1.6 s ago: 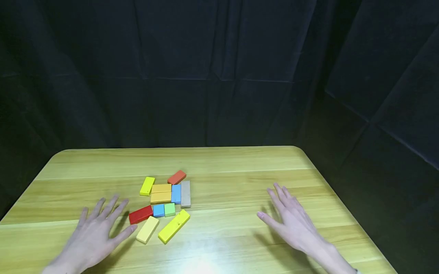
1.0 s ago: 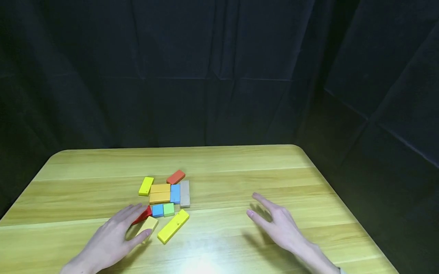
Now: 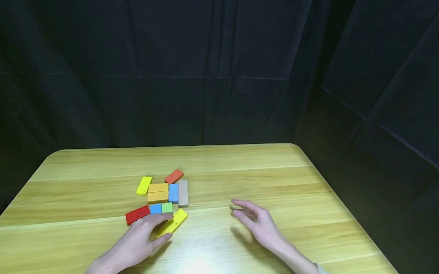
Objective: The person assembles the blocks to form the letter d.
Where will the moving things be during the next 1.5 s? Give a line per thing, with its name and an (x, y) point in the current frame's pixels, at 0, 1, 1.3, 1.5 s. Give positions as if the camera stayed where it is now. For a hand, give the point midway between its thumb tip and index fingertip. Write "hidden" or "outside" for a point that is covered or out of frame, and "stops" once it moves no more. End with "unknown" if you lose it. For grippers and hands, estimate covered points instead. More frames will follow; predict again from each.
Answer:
right hand: (241, 203) (217, 198) (207, 193) (202, 190)

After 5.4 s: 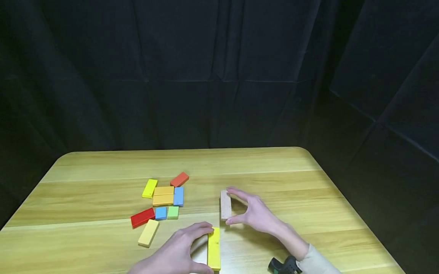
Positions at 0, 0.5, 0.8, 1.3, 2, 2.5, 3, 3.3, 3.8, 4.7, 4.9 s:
long yellow block: (214, 248) (228, 247) (232, 247) (239, 241) (242, 239) stops
gray-beige block: (226, 205) (231, 201) (234, 201) (239, 200) (239, 200) (238, 202) stops
left hand: (223, 244) (236, 243) (240, 242) (247, 238) (248, 234) stops
right hand: (234, 202) (239, 199) (242, 198) (246, 197) (247, 195) (245, 197) (245, 200) (246, 201) (246, 208) (245, 214) (245, 214)

